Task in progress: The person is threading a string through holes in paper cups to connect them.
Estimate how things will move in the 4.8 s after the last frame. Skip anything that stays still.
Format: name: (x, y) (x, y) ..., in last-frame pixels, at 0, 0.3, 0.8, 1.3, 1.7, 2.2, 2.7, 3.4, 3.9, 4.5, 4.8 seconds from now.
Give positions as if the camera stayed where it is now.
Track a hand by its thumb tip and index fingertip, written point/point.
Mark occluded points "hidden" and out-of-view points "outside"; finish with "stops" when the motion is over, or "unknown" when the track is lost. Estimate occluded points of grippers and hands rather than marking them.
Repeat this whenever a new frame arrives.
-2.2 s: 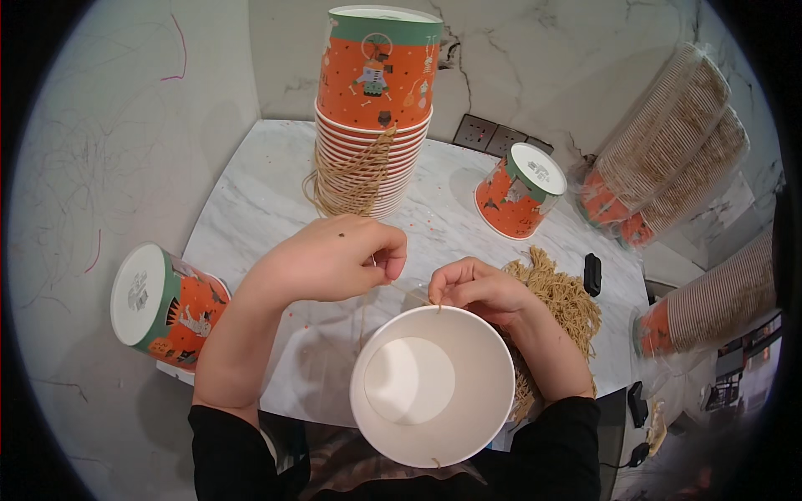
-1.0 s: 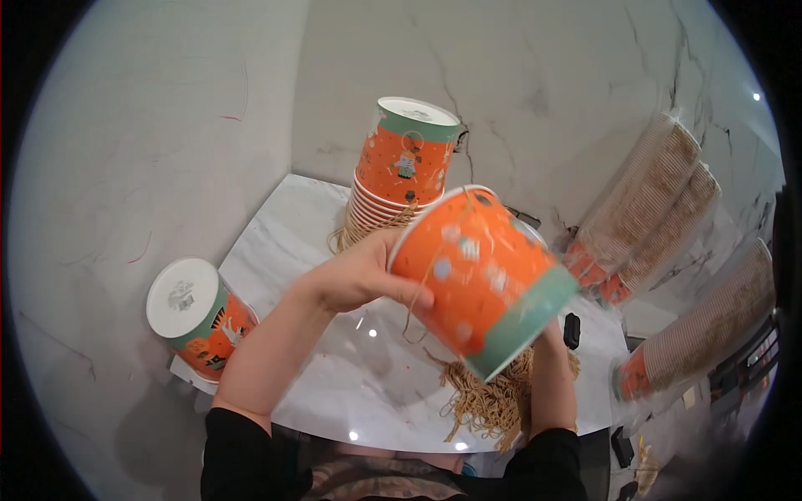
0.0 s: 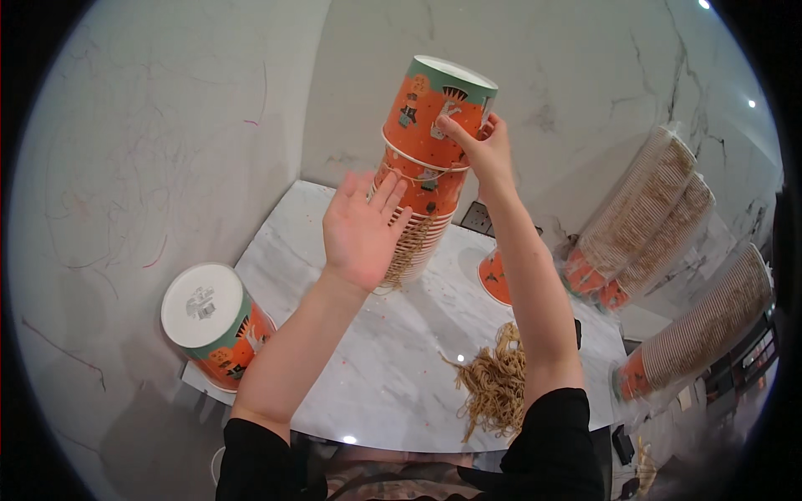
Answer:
orange paper cup with string handle: (439, 114) (433, 142) (430, 158) stops
orange paper cup with green band: (497, 273) (497, 273) (497, 273) (512, 267) (532, 246) (483, 296) (477, 292) (466, 299) (464, 303) (455, 294) (453, 298)
tan piece of string: hidden hidden hidden hidden hidden hidden (519, 326) (569, 277) (580, 221) (466, 290) (458, 299)
left hand: (351, 174)/(376, 171) (381, 199)/(391, 199) (380, 200)/(385, 200) (363, 185)/(380, 185) (395, 204)/(392, 200) (479, 301)/(474, 262) (462, 314)/(472, 269) (470, 311)/(477, 278) (464, 305)/(470, 272) (461, 305)/(460, 265) (450, 304)/(425, 261)
right hand: (438, 123)/(482, 112) (438, 145)/(473, 144) (447, 167)/(477, 155) (511, 256)/(526, 243) (558, 243)/(565, 240) (543, 287)/(536, 286) (521, 318)/(521, 317) (580, 241)/(575, 243) (623, 100)/(611, 96) (477, 290)/(481, 280) (466, 303)/(468, 296)

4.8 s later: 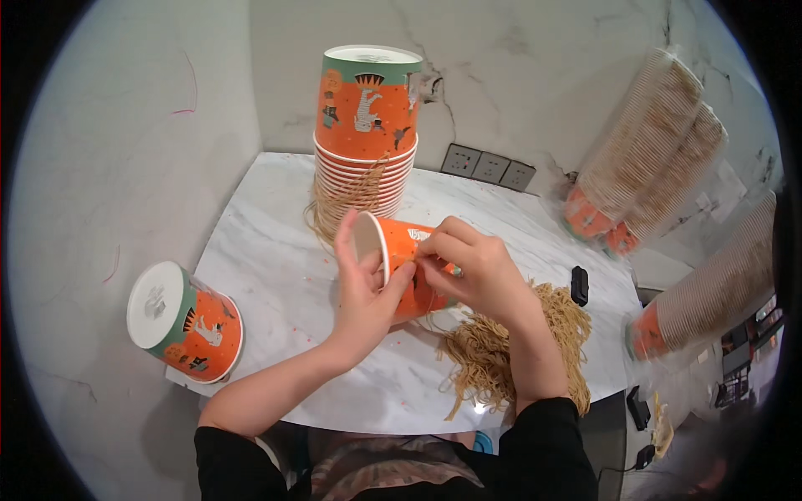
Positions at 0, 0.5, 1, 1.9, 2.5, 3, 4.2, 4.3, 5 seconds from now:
orange paper cup with green band: (403, 263) (372, 262) (381, 266) (372, 281) (373, 281) (368, 279) (357, 275) (357, 271) (370, 278)
tan piece of string: (416, 262) (374, 289) (377, 306) (381, 299) (373, 303) (372, 309) (376, 326) (377, 323) (387, 316)
left hand: (409, 267)/(378, 220) (371, 294)/(371, 296) (364, 302)/(363, 309) (343, 301)/(360, 277) (353, 313)/(364, 287) (350, 309)/(366, 296) (372, 326)/(367, 321) (373, 322)/(367, 311) (376, 316)/(373, 301)
right hand: (427, 265)/(426, 257) (388, 294)/(385, 284) (381, 320)/(377, 303) (384, 305)/(384, 293) (381, 308)/(381, 296) (381, 311)/(377, 301) (379, 331)/(373, 315) (383, 324)/(375, 309) (398, 320)/(392, 311)

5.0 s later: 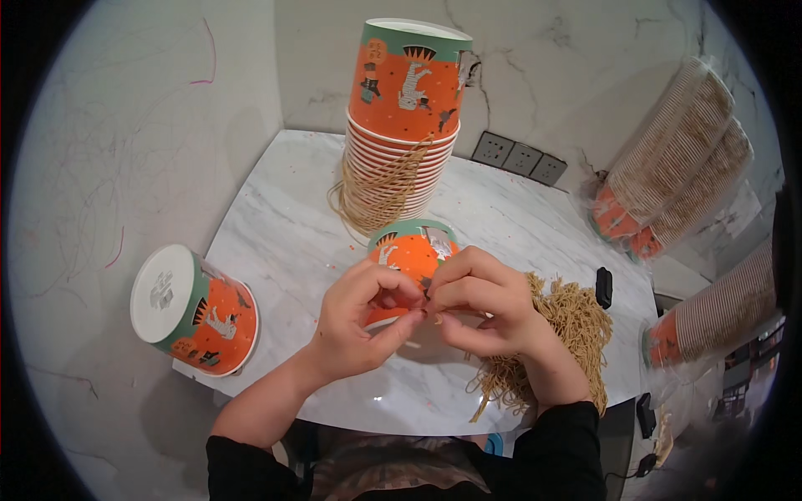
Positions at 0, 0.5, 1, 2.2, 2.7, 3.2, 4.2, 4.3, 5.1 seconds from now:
tan piece of string: (427, 313) (424, 317) (426, 305) (418, 297) (419, 318) (428, 318) (427, 322) (426, 323) (417, 333)
left hand: (413, 311)/(412, 295) (411, 318)/(413, 312) (407, 310)/(399, 311) (413, 315)/(411, 309) (418, 311)/(412, 288) (408, 310)/(411, 302) (413, 316)/(418, 310) (412, 316)/(418, 310) (404, 334)/(400, 329)
right hand: (438, 318)/(435, 308) (437, 322)/(431, 309) (465, 319)/(450, 308) (431, 304)/(428, 294) (423, 307)/(420, 293) (437, 304)/(434, 295) (447, 318)/(442, 308) (446, 318)/(443, 307) (432, 333)/(431, 324)

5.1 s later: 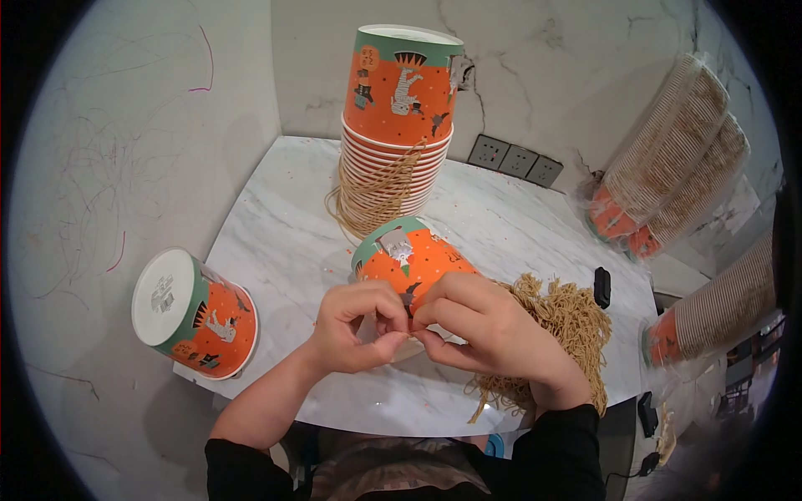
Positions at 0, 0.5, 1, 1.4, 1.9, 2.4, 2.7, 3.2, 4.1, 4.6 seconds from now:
orange paper cup with green band: (412, 271) (412, 268) (411, 267) (413, 264) (417, 263) (415, 262) (413, 263) (412, 264) (420, 275) (427, 277)
tan piece of string: (412, 334) (413, 322) (406, 312) (412, 308) (418, 302) (418, 301) (418, 305) (414, 306) (419, 314) (428, 311)
left hand: (400, 336)/(396, 331) (402, 312)/(403, 316) (398, 294)/(406, 304) (404, 305)/(407, 301) (404, 299)/(410, 299) (401, 287)/(414, 297) (407, 293)/(415, 297) (402, 293)/(405, 295) (403, 299)/(400, 298) (396, 292)/(396, 290)
right hand: (427, 335)/(425, 325) (424, 322)/(428, 313) (418, 322)/(422, 307) (431, 316)/(420, 297) (427, 308)/(433, 298) (429, 306)/(436, 296) (428, 308)/(435, 298) (430, 313)/(438, 305) (446, 331)/(449, 322) (450, 343)/(470, 329)

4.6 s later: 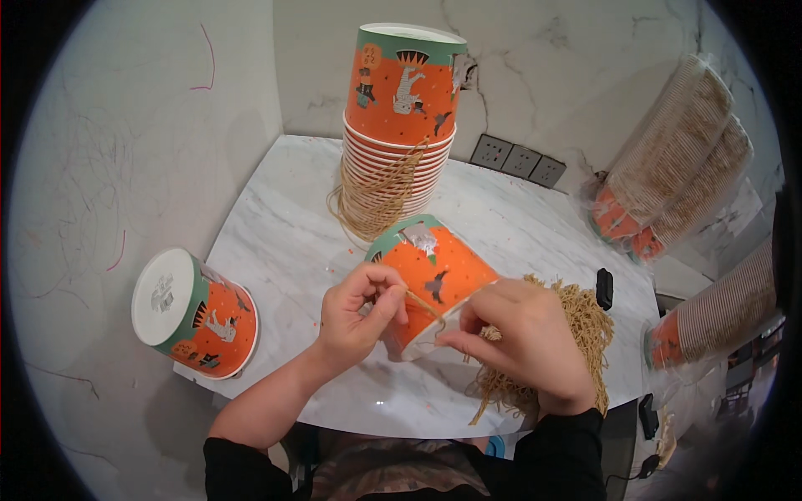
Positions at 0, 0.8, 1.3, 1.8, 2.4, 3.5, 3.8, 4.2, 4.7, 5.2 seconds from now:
orange paper cup with green band: (430, 278) (423, 269) (422, 269) (418, 266) (414, 263) (413, 265) (411, 280) (406, 279) (415, 276) (417, 279)
tan piece of string: (430, 312) (436, 313) (439, 317) (422, 321) (414, 325) (425, 325) (447, 326) (440, 331) (425, 336) (426, 343)
left hand: (398, 292)/(398, 290) (386, 299)/(392, 295) (413, 319)/(409, 310) (414, 318)/(413, 309) (407, 322)/(405, 316) (416, 322)/(416, 317) (419, 325)/(419, 321) (408, 323)/(410, 319) (413, 333)/(412, 324) (413, 331)/(412, 325)
right hand: (452, 345)/(472, 331) (463, 335)/(463, 327) (476, 312)/(472, 313) (434, 327)/(439, 309) (429, 325)/(425, 311) (434, 331)/(438, 325) (467, 321)/(465, 328) (462, 334)/(459, 338) (452, 351)/(462, 363) (444, 383)/(450, 386)

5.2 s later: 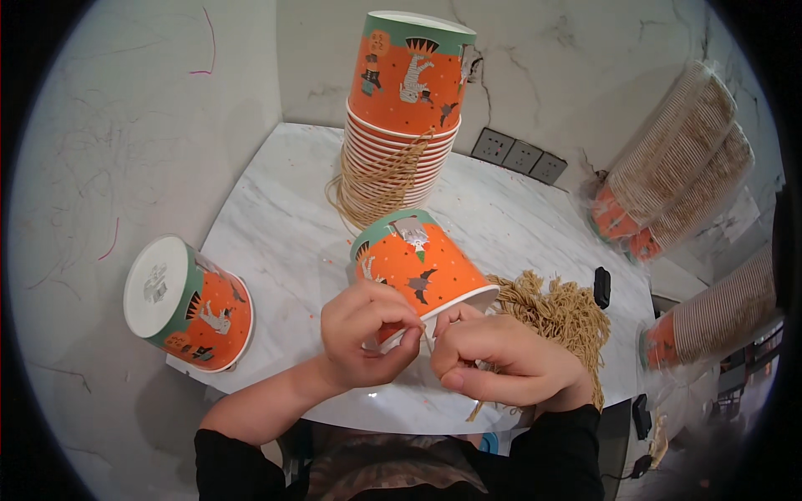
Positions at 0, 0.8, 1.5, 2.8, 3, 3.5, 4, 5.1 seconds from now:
orange paper cup with green band: (420, 272) (423, 270) (441, 267) (445, 306) (448, 315) (446, 319) (404, 264) (408, 227)
tan piece of string: (429, 338) (442, 306) (449, 267) (445, 294) (449, 292) (433, 275) (526, 196) hidden
left hand: (413, 325)/(413, 319) (410, 314)/(409, 308) (405, 281)/(404, 272) (397, 322)/(397, 316) (399, 328)/(399, 320) (399, 294)/(384, 276) (349, 223)/(343, 212) (453, 261)/(446, 253)
right hand: (447, 380)/(453, 382) (481, 312)/(469, 312) (466, 296)/(464, 266) (479, 273)/(477, 277) (479, 270)/(479, 270) (505, 251)/(496, 233) (650, 204)/(637, 207) (509, 216)/(496, 195)

